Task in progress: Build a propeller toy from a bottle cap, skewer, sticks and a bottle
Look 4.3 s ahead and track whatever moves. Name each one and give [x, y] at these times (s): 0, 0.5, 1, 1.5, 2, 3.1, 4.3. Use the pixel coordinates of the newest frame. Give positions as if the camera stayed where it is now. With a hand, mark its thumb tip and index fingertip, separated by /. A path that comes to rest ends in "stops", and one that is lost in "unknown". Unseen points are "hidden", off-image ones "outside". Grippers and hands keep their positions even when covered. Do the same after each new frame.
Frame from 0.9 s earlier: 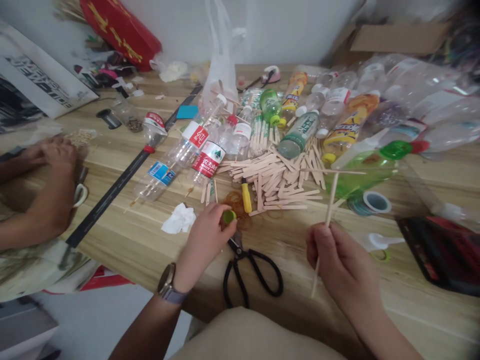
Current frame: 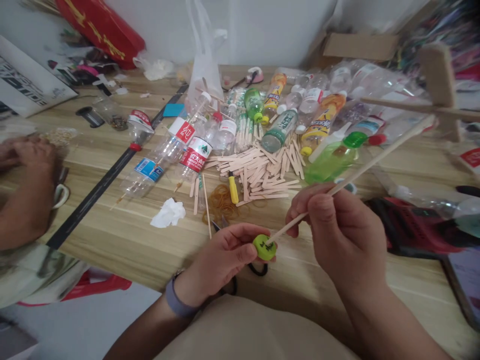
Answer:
green bottle cap: [264, 247] [261, 231] [265, 238] [267, 236] [267, 235] [272, 234] [267, 229]
wooden skewer with crossed-stick propeller: [353, 178] [259, 205] [278, 216] [275, 224] [265, 236] [275, 228] [272, 227]
left hand: [262, 250]/[268, 235] [262, 238]/[262, 222] [268, 248]/[266, 224] [271, 245]/[268, 218] [272, 239]/[263, 211] [274, 238]/[269, 219] [271, 231]/[263, 220]
right hand: [311, 192]/[298, 218] [268, 228]/[254, 215] [266, 223]/[266, 225] [268, 228]/[260, 219] [271, 218]/[256, 211] [275, 219]/[272, 222] [274, 225]/[252, 205]

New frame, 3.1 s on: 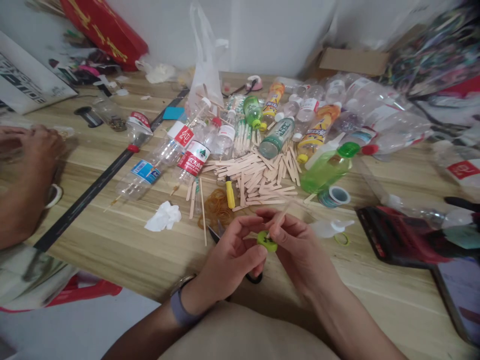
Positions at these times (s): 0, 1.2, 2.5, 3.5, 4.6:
green bottle cap: [266, 241] [262, 235] [263, 241] [268, 235] [272, 222]
wooden skewer with crossed-stick propeller: [270, 234] [266, 232] [266, 238] [262, 247] [266, 251]
left hand: [268, 245]/[264, 226] [266, 238]/[258, 226] [267, 240]/[252, 237] [271, 234]/[257, 233] [281, 227]/[269, 241]
right hand: [270, 226]/[267, 229] [268, 232]/[248, 211] [272, 228]/[266, 232] [276, 219]/[265, 224] [275, 221]/[266, 232]

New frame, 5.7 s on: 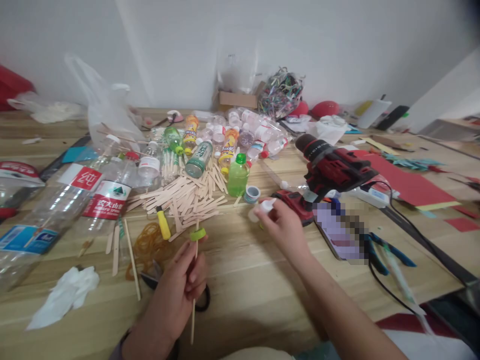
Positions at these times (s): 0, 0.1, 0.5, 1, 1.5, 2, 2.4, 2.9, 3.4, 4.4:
green bottle cap: [198, 235] [198, 235] [193, 234] [129, 228] [94, 246] [179, 229] [187, 233] stops
wooden skewer with crossed-stick propeller: [195, 268] [195, 268] [190, 267] [137, 266] [106, 285] [179, 263] [189, 260] [186, 255] [192, 264] [190, 262]
small white glue bottle: [262, 209] [268, 201] stops
black scissors: [174, 290] [174, 290] [174, 290] [172, 306] [155, 280] [129, 286] stops
smartphone: [339, 232] [339, 232] [339, 232] [339, 232] [339, 232] [339, 232] [333, 231] [326, 230] [314, 229] [314, 229]
left hand: [203, 239]/[207, 242] [203, 238]/[208, 242] [196, 236]/[203, 239] [132, 233]/[144, 231] [101, 252]/[113, 248] [183, 232]/[190, 236] [197, 241]/[197, 239] [191, 232]/[195, 238] [195, 239]/[195, 244] [193, 226]/[199, 241]
right hand: [255, 209]/[257, 208] [261, 199]/[265, 200] [260, 203]/[269, 199] [183, 352]/[158, 353] [145, 325]/[138, 323] [286, 274]/[286, 253] [325, 240]/[358, 226] unknown

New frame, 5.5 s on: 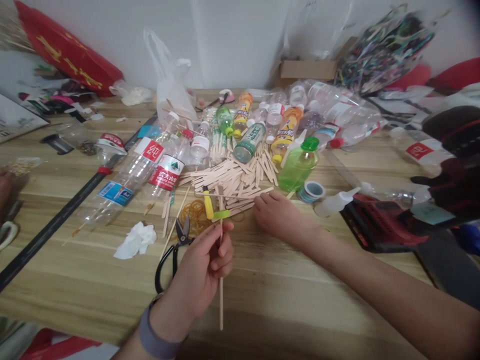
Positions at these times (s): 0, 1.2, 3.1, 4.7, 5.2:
green bottle cap: [221, 215] [181, 205] [162, 219] [232, 222] [241, 227]
wooden skewer with crossed-stick propeller: [221, 254] [189, 244] [173, 265] [235, 265] [249, 266]
thin pale string: hidden [251, 247] hidden [249, 254] [270, 224]
left hand: [229, 222]/[233, 228] [186, 222]/[190, 216] [158, 252]/[151, 245] [230, 240]/[235, 233] [244, 236]/[249, 232]
right hand: [261, 212]/[258, 215] [304, 263]/[293, 262] [254, 261]/[243, 226] [252, 262]/[256, 286] [273, 240]/[269, 256]

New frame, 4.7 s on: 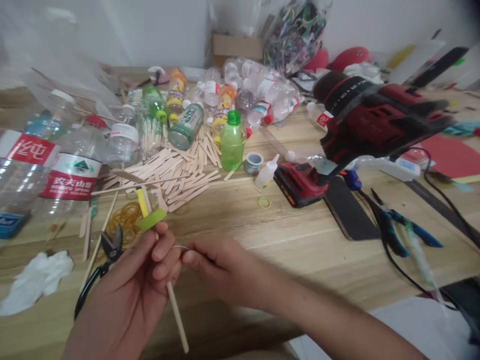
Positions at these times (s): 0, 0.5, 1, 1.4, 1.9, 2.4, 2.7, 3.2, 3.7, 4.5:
green bottle cap: [151, 218] [164, 221] [163, 221] [157, 210] [160, 211] [158, 227] stops
wooden skewer with crossed-stick propeller: [163, 265] [164, 266] [160, 276] [162, 277] [172, 267] [164, 279] stops
thin pale string: [181, 247] [205, 208] [212, 226] [214, 226] [215, 223] [214, 219] stops
left hand: [159, 238]/[157, 230] [181, 228]/[182, 223] [179, 219]/[182, 220] [170, 220]/[185, 223] [188, 262]/[195, 267] [173, 253]/[169, 266] [165, 248]/[158, 268] [174, 243]/[179, 258] [180, 252]/[185, 261] [181, 255]/[189, 249]
right hand: [182, 255]/[192, 277] [205, 224]/[210, 239] [186, 273]/[211, 282] [185, 275]/[209, 288] [192, 262]/[210, 277] [207, 241]/[210, 249] [199, 235]/[202, 241] [197, 241]/[196, 247] [202, 245]/[200, 252] [197, 251]/[191, 256]

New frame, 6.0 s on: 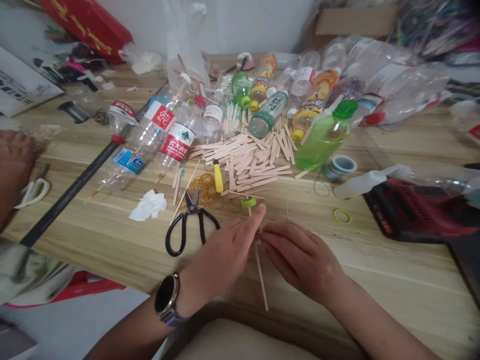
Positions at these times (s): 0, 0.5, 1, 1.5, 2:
green bottle cap: [249, 202] [249, 202] [255, 210] [259, 215] [258, 216]
wooden skewer with crossed-stick propeller: [257, 250] [257, 250] [262, 258] [255, 258] [250, 257]
left hand: [249, 236]/[269, 207] [242, 229]/[248, 223] [252, 229]/[264, 229] [243, 231]/[255, 232] [245, 237]/[254, 233]
right hand: [269, 242]/[257, 239] [271, 239]/[265, 242] [261, 236]/[257, 242] stops

